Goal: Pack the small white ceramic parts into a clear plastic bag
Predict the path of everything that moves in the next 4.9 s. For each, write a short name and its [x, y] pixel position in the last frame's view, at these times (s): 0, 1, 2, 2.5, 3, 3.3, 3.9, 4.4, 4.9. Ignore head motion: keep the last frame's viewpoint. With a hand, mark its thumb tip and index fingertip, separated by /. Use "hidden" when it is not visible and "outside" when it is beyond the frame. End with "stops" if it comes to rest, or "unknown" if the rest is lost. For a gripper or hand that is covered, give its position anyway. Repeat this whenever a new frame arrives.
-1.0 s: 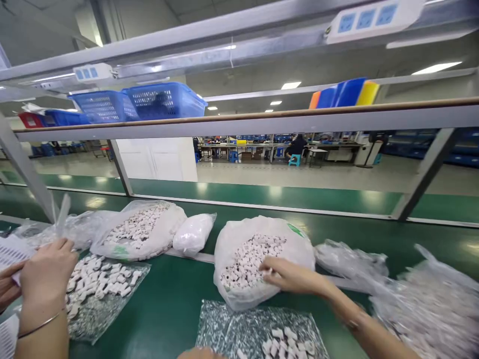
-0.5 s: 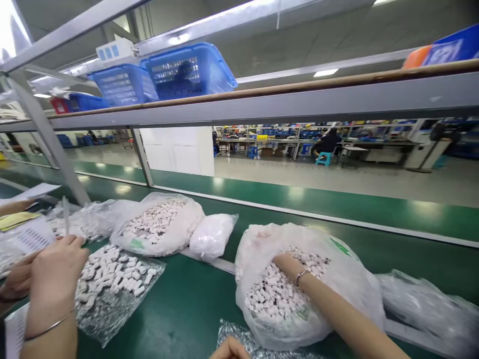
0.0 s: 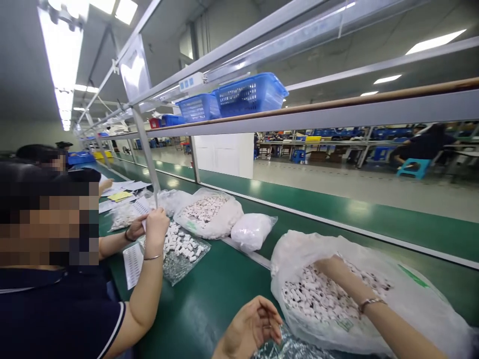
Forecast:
handful of small white ceramic parts: hidden outside outside [274, 357] outside outside outside outside outside
left hand: [256, 295]/[273, 309] [321, 353]/[325, 358] [310, 354]/[315, 347] [270, 332]/[272, 323] [294, 358]/[299, 350] outside [282, 357]/[286, 345] outside [278, 356]/[281, 343]
right hand: [311, 255]/[312, 263] outside outside outside outside outside outside outside outside

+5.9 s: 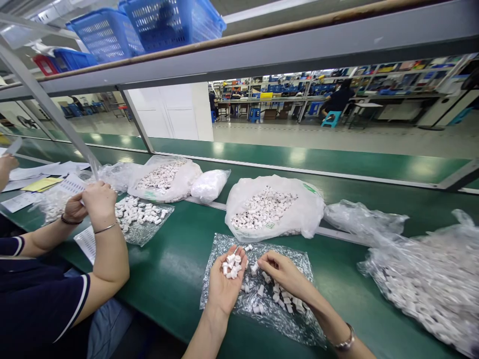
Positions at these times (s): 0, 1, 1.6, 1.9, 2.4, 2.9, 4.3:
handful of small white ceramic parts: [232, 265] [239, 263] [234, 260] [245, 266] [242, 268] [240, 271] hidden
left hand: [230, 254]/[233, 247] [232, 252]/[238, 245] [230, 252]/[236, 244] [243, 256]/[248, 249] [241, 255]/[245, 249] [239, 258]/[242, 250] [227, 247]/[234, 240]
right hand: [259, 259]/[264, 270] [258, 269]/[257, 268] [260, 267]/[260, 268] [255, 267]/[253, 262] [260, 264]/[258, 262] [261, 264]/[260, 264] [255, 275]/[254, 267]

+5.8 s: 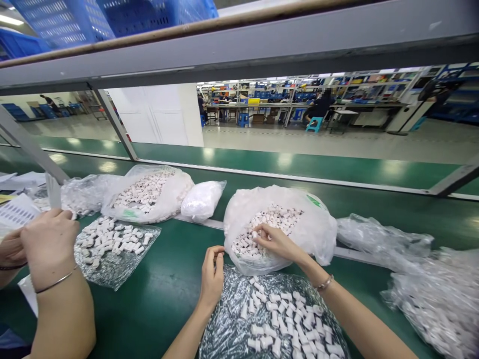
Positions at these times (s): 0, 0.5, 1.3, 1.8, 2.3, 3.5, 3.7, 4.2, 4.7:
few small white ceramic parts: [256, 234] [257, 236] [250, 240] [258, 279] hidden hidden hidden hidden hidden
few small white ceramic parts: hidden hidden hidden hidden hidden [277, 222] [266, 221] [280, 221] [259, 234]
right hand: [256, 237]/[255, 234] [256, 237]/[260, 239] [252, 244]/[250, 240] [259, 282]/[259, 280] [273, 248]/[272, 248] [278, 215]/[266, 221] [262, 222]/[260, 221] [279, 210]/[268, 220] [255, 235]/[258, 238]

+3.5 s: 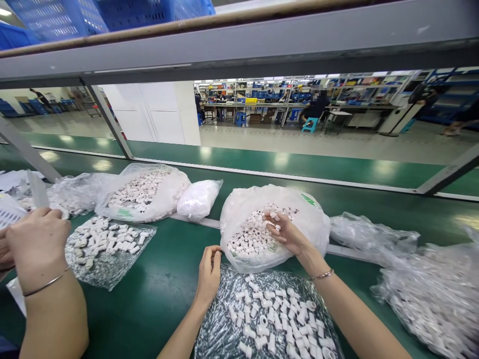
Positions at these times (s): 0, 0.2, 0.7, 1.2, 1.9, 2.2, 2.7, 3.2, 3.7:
few small white ceramic parts: [272, 220] [262, 219] [276, 219] [255, 232] [259, 306] hidden hidden hidden hidden
right hand: [273, 213]/[262, 220] [258, 220]/[256, 219] [275, 209]/[264, 218] [251, 234]/[253, 236] [253, 313]/[254, 309] [253, 256]/[252, 256] [260, 229]/[257, 235] [258, 240]/[259, 243] [261, 227]/[260, 239]

